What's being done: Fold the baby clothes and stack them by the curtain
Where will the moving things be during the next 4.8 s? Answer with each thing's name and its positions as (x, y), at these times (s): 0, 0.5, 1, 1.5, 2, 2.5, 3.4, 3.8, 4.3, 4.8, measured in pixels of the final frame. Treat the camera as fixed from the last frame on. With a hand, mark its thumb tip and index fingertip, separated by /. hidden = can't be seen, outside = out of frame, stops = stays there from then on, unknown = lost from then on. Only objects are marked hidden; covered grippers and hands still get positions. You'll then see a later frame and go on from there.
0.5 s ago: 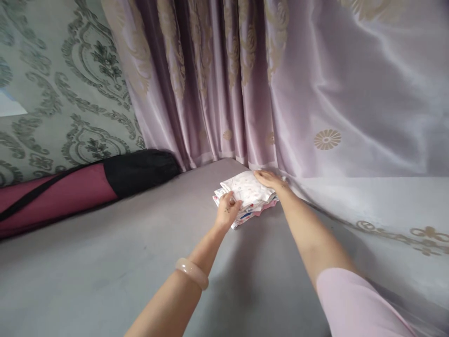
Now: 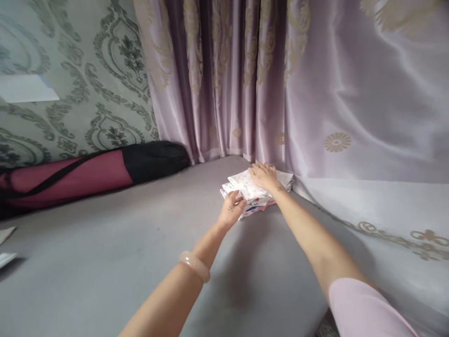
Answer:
white long-sleeved baby shirt with lion print: (6, 255) (6, 255) (6, 255) (6, 255) outside outside (42, 277) (110, 235) (125, 242) (129, 276)
left hand: (247, 200)/(242, 192) (112, 257)/(116, 247) (71, 276)/(75, 261) (65, 280)/(74, 265) outside outside (101, 265)/(104, 254) (62, 272)/(76, 253) outside (43, 296)/(46, 291)
right hand: (251, 170)/(252, 167) (233, 180)/(233, 175) (228, 186)/(226, 177) (118, 272)/(117, 256) (98, 291)/(99, 274) (98, 292)/(98, 275) (114, 243)/(115, 239) (152, 202)/(151, 204) (161, 203)/(165, 207) (182, 241)/(185, 240)

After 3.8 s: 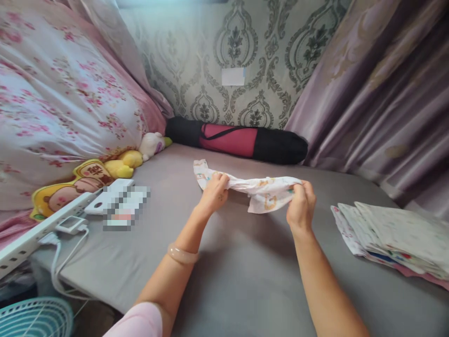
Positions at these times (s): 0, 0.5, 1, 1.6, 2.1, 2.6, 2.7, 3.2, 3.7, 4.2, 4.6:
white long-sleeved baby shirt with lion print: (249, 187) (267, 199) (247, 221) (242, 220) (239, 219) (240, 215) (242, 213) (248, 208) (244, 203) (256, 211) (247, 190)
left hand: (225, 191)/(232, 185) (215, 167)/(219, 167) (217, 197)/(215, 195) (219, 198)/(213, 199) (223, 196)/(217, 200) (222, 191)/(219, 197) (222, 189)/(220, 194) (213, 167)/(215, 167) (211, 129)/(211, 133) (223, 135)/(222, 142) (225, 147)/(222, 153)
right hand: (296, 184)/(289, 184) (314, 190)/(311, 195) (287, 227)/(288, 228) (254, 210)/(249, 202) (256, 214)/(245, 211) (267, 204)/(261, 205) (268, 201)/(262, 200) (284, 207)/(280, 203) (302, 142)/(304, 145) (304, 173)/(296, 174) (299, 167)/(293, 171)

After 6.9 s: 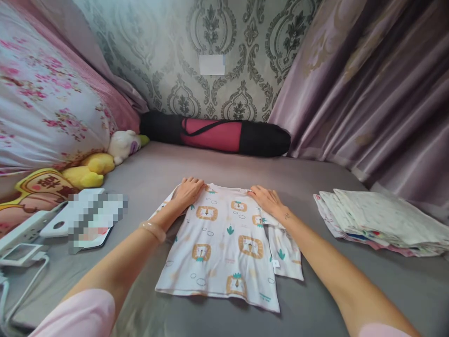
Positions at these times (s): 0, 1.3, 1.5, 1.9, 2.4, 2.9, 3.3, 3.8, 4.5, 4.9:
white long-sleeved baby shirt with lion print: (224, 242) (223, 219) (225, 216) (227, 214) (228, 211) stops
left hand: (205, 185)/(202, 189) (215, 172)/(211, 174) (218, 172)/(215, 171) (250, 186)/(253, 186) (257, 192)/(256, 185) (261, 196)/(257, 186) (262, 200)/(256, 186) stops
right hand: (250, 193)/(251, 195) (239, 175)/(240, 174) (256, 173)/(254, 174) (279, 211)/(288, 214) (305, 193)/(295, 189) (313, 198)/(305, 195) (300, 195)/(295, 193) (270, 183)/(268, 183) (267, 192)/(265, 186) (297, 200)/(296, 193)

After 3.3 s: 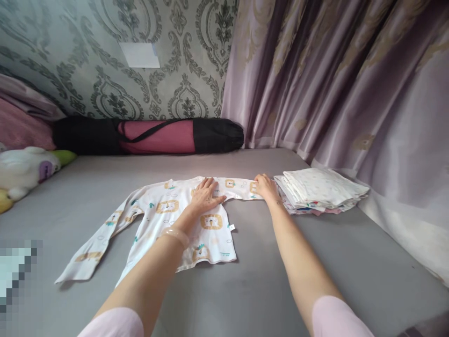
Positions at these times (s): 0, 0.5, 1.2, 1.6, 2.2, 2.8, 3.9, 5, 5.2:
white long-sleeved baby shirt with lion print: (186, 220) (182, 220) (182, 220) (182, 220) (182, 220) (175, 231) (183, 219) (178, 229) (178, 229)
left hand: (224, 197)/(218, 184) (225, 198)/(219, 184) (226, 198)/(219, 184) (226, 199)/(219, 184) (186, 204)/(186, 194) (76, 251)/(78, 253) (63, 207)/(64, 205) (134, 207)/(127, 201) (129, 236)/(120, 247)
right hand: (257, 183)/(254, 182) (230, 178)/(229, 178) (228, 188)/(226, 182) (256, 188)/(255, 182) (251, 187)/(251, 179) (190, 193)/(189, 189) (140, 198)/(143, 188) (168, 189)/(165, 184) (217, 211)/(213, 213)

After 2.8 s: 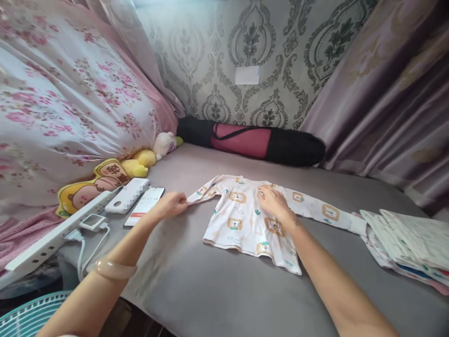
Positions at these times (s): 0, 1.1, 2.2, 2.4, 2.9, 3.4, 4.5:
left hand: (185, 203)/(184, 205) (176, 173)/(175, 172) (216, 188)/(212, 182) (211, 208)/(202, 213) (215, 234)/(204, 239) (211, 232)/(207, 228) (220, 199)/(216, 200)
right hand: (260, 194)/(257, 190) (219, 184)/(220, 177) (245, 183)/(242, 179) (289, 219)/(282, 220) (300, 273)/(287, 269) (313, 272)/(303, 279) (260, 224)/(262, 209)

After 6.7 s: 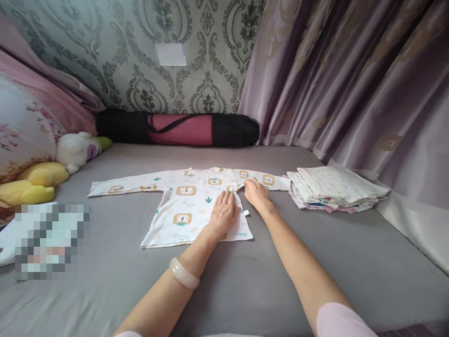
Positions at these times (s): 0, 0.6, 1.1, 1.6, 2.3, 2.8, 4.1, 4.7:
left hand: (238, 208)/(234, 194) (269, 247)/(258, 221) (202, 195)/(205, 190) (208, 211)/(196, 191) (237, 194)/(236, 191) (232, 181)/(234, 177) (234, 181)/(227, 168) (196, 171)/(195, 170)
right hand: (247, 185)/(243, 185) (249, 183)/(244, 183) (220, 195)/(221, 183) (215, 203)/(214, 191) (283, 184)/(285, 184) (285, 170)/(284, 169) (258, 142)/(257, 139) (240, 156)/(234, 158)

